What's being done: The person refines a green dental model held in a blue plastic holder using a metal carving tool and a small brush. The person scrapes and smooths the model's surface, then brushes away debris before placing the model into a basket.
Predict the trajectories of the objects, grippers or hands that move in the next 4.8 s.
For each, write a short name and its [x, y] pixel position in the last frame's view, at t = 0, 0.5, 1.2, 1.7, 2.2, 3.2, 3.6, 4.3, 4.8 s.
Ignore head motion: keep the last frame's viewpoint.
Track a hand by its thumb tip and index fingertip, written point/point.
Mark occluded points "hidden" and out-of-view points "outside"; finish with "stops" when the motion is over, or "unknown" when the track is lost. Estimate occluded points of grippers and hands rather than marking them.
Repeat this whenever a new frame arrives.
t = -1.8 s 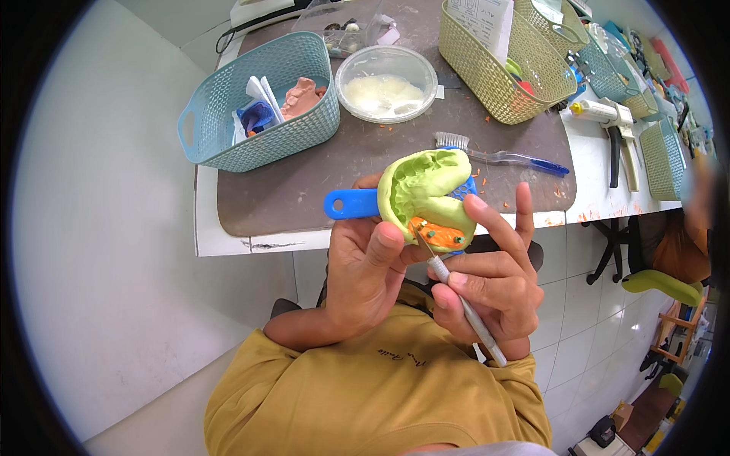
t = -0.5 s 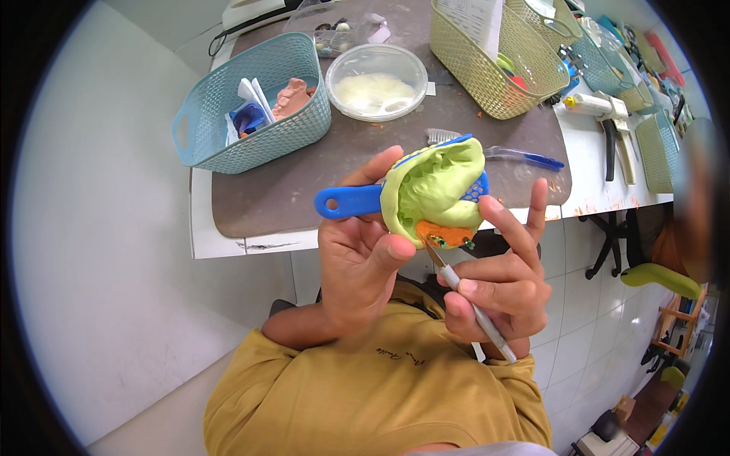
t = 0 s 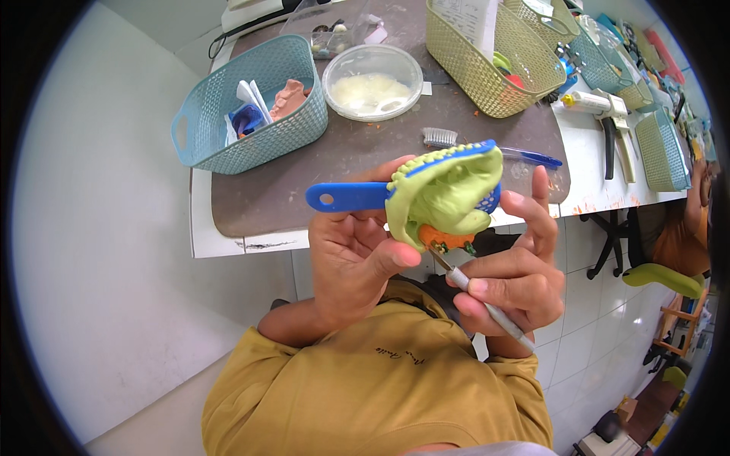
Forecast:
green dental impression in blue tray: [436, 196] [422, 187] [422, 185] [418, 183] [427, 186] [440, 191] [448, 195] [432, 179] [425, 174]
metal carving knife: [482, 300] [479, 295] [491, 291] [488, 296] [492, 301] [505, 292] [510, 284] [506, 287] [498, 299]
left hand: [415, 261]/[390, 158] [416, 242]/[381, 145] [428, 251]/[372, 138] [428, 262]/[360, 136] [416, 254]/[379, 137] [428, 282]/[389, 141] [433, 291]/[397, 143] [441, 273]/[371, 146] [428, 260]/[351, 136]
right hand: [444, 294]/[472, 285] [444, 281]/[472, 274] [460, 264]/[480, 268] [448, 277]/[476, 274] [452, 292]/[481, 289] [459, 289]/[486, 279] [466, 292]/[490, 274] [474, 271]/[487, 266] [453, 291]/[484, 281]

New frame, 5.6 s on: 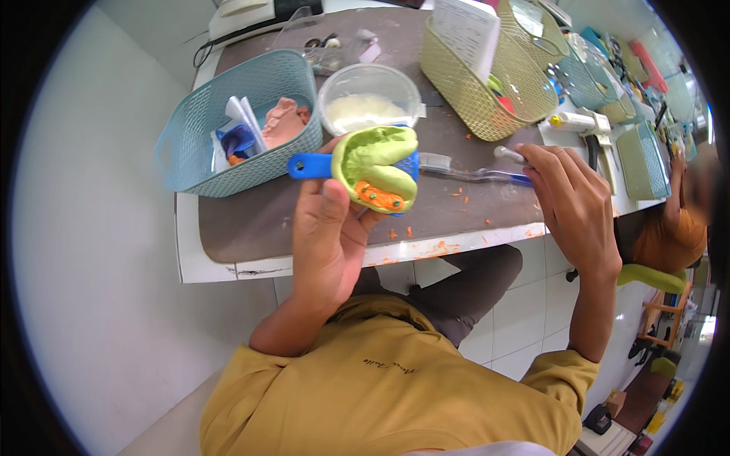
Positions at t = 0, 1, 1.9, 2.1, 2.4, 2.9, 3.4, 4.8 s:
metal carving knife: [527, 163] [440, 262] [428, 280] [429, 280] [427, 279] [449, 281] [543, 200] [466, 261]
left hand: [327, 183]/[345, 141] [339, 197]/[344, 151] [340, 206]/[336, 153] [341, 208]/[334, 154] [347, 206]/[331, 153] [351, 211]/[332, 148] [358, 213]/[324, 146] [374, 227]/[351, 154]
right hand: [535, 177]/[533, 158] [410, 250]/[434, 244] [406, 255]/[421, 260] [406, 255]/[421, 259] [406, 254]/[417, 254] [418, 257]/[436, 256] [519, 187]/[522, 166] [434, 245]/[455, 247]

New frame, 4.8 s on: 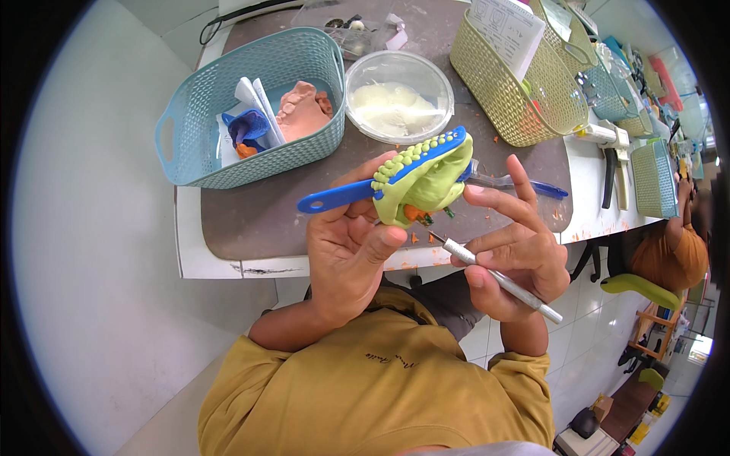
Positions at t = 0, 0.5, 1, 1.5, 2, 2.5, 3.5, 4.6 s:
green dental impression in blue tray: [415, 180] [416, 183] [397, 168] [398, 168] [394, 167] [388, 175] [380, 169] [396, 158]
metal carving knife: [496, 277] [518, 274] [588, 204] [529, 157] stops
clear and blue toothbrush: [503, 181] [503, 181] [503, 181] [508, 181] [511, 209] [470, 234] [485, 221] [548, 184]
left hand: [404, 237]/[379, 151] [409, 244]/[380, 157] [366, 220]/[355, 150] [374, 209]/[361, 135] [384, 209]/[348, 128] [373, 210]/[349, 135] [377, 204]/[343, 137] [370, 204]/[363, 137]
right hand: [462, 256]/[485, 261] [495, 271]/[519, 259] [580, 193]/[581, 170] [537, 189]/[537, 177] [537, 229]/[530, 198] [510, 246]/[507, 216] [520, 237]/[519, 209] [575, 221]/[576, 187]

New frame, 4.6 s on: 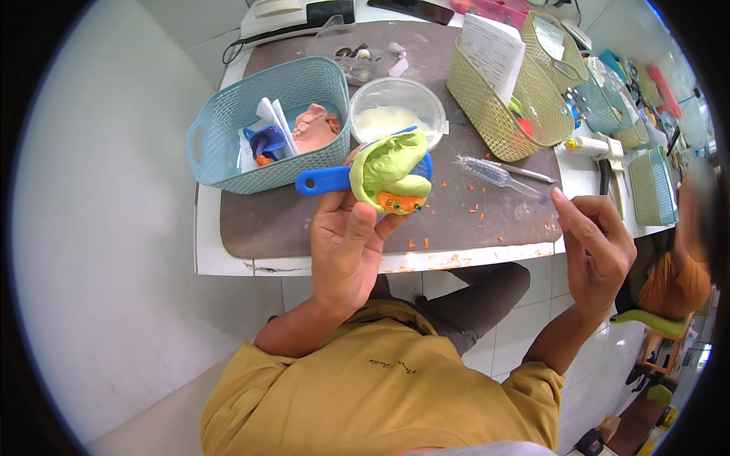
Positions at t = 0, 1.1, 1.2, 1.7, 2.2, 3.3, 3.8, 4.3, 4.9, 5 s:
green dental impression in blue tray: [386, 172] [374, 195] [374, 200] [409, 224] [520, 87] [516, 111] stops
clear and blue toothbrush: [522, 188] [490, 215] [476, 209] [520, 179] [520, 179] [555, 164] [536, 237] [496, 244] [508, 244] [479, 251]
orange and purple dental impression in blue tray: [266, 144] [266, 144] [266, 144] [266, 144] [266, 144] [209, 115] [437, 236] [442, 201] stops
left hand: [363, 209]/[359, 155] [332, 206]/[345, 168] [332, 208]/[347, 169] [388, 222]/[395, 184] [223, 283]/[264, 193] [185, 68]/[212, 81] [422, 219]/[429, 200] [437, 220]/[427, 172] [435, 214]/[431, 178] [433, 211]/[432, 176]
right hand: [555, 222]/[548, 188] [522, 231]/[518, 208] [510, 223]/[508, 200] [443, 253]/[433, 176] [533, 104]/[542, 61] [566, 190]/[565, 178] [544, 259]/[542, 242] [517, 265]/[516, 231] [527, 256]/[525, 225] [515, 257]/[511, 228]

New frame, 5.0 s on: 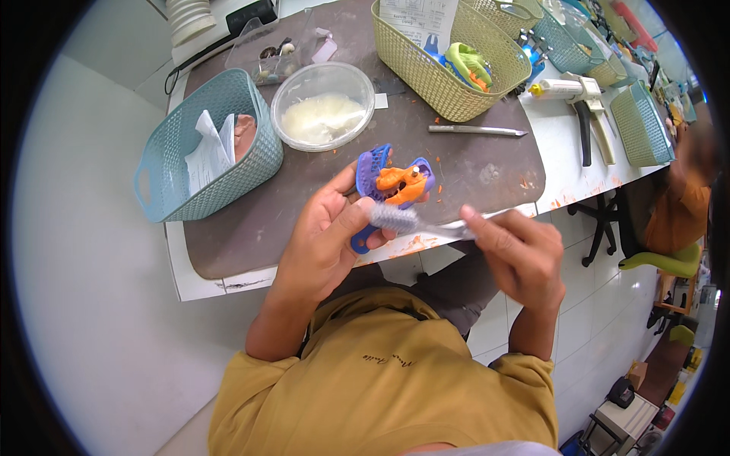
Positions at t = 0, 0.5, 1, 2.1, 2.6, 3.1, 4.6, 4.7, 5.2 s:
clear and blue toothbrush: [447, 230] [516, 191] [530, 187] [479, 222] [489, 215] [466, 237] [484, 212] [471, 220] [503, 212]
orange and purple dental impression in blue tray: [394, 184] [397, 187] [396, 198] [384, 175] [376, 173] [376, 172] [401, 183] stops
left hand: [377, 197]/[384, 156] [380, 201]/[386, 156] [379, 213]/[393, 163] [372, 203]/[374, 149] [349, 189]/[356, 147] [353, 192]/[357, 150] [413, 218]/[391, 157] [411, 215]/[390, 156] [390, 203]/[376, 150]
right hand: [496, 229]/[480, 198] [535, 217]/[528, 177] [545, 212]/[540, 172] [496, 228]/[487, 198] [493, 230]/[488, 194] [493, 244]/[491, 210] [515, 225]/[506, 180] [515, 221]/[507, 176] [534, 227]/[525, 191]

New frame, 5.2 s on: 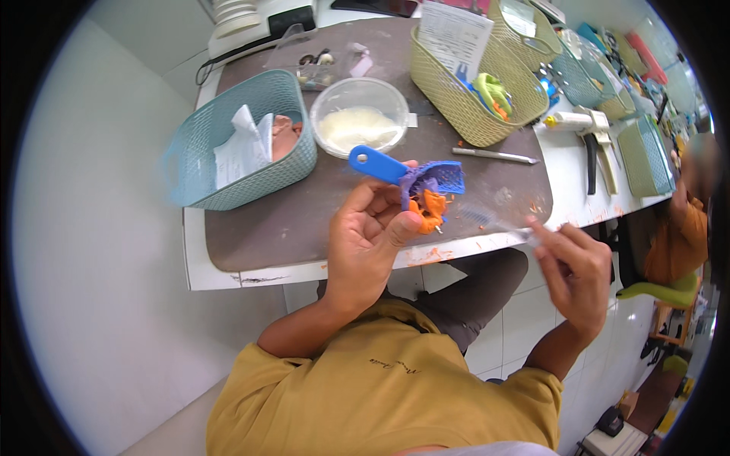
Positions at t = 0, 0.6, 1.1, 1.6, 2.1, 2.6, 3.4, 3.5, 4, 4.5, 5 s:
clear and blue toothbrush: [513, 230] [479, 194] [473, 189] [480, 190] stops
orange and purple dental impression in blue tray: [425, 192] [364, 234] [214, 150] [226, 160] stops
beige basket with paper and packets: [525, 31] [525, 31] [525, 31] [525, 31] [525, 31] [525, 31] [525, 31] [525, 31] [525, 31] [539, 8] outside
left hand: [417, 213]/[405, 164] [354, 287]/[343, 203] [196, 147]/[210, 131] [188, 242]/[202, 191] [298, 299]/[310, 241] [278, 313]/[291, 273] [296, 302]/[323, 257] [303, 295]/[332, 249] [306, 290]/[335, 243] [246, 304]/[243, 281] [198, 259]/[207, 250]
right hand: [540, 246]/[534, 213] [515, 208]/[498, 184] [509, 198]/[505, 175] [586, 275]/[596, 255] [478, 379]/[490, 366] [493, 377]/[485, 379] [517, 344]/[521, 337] [568, 279]/[569, 273] [558, 73]/[556, 84] [525, 69]/[531, 86] [565, 50]/[557, 64]

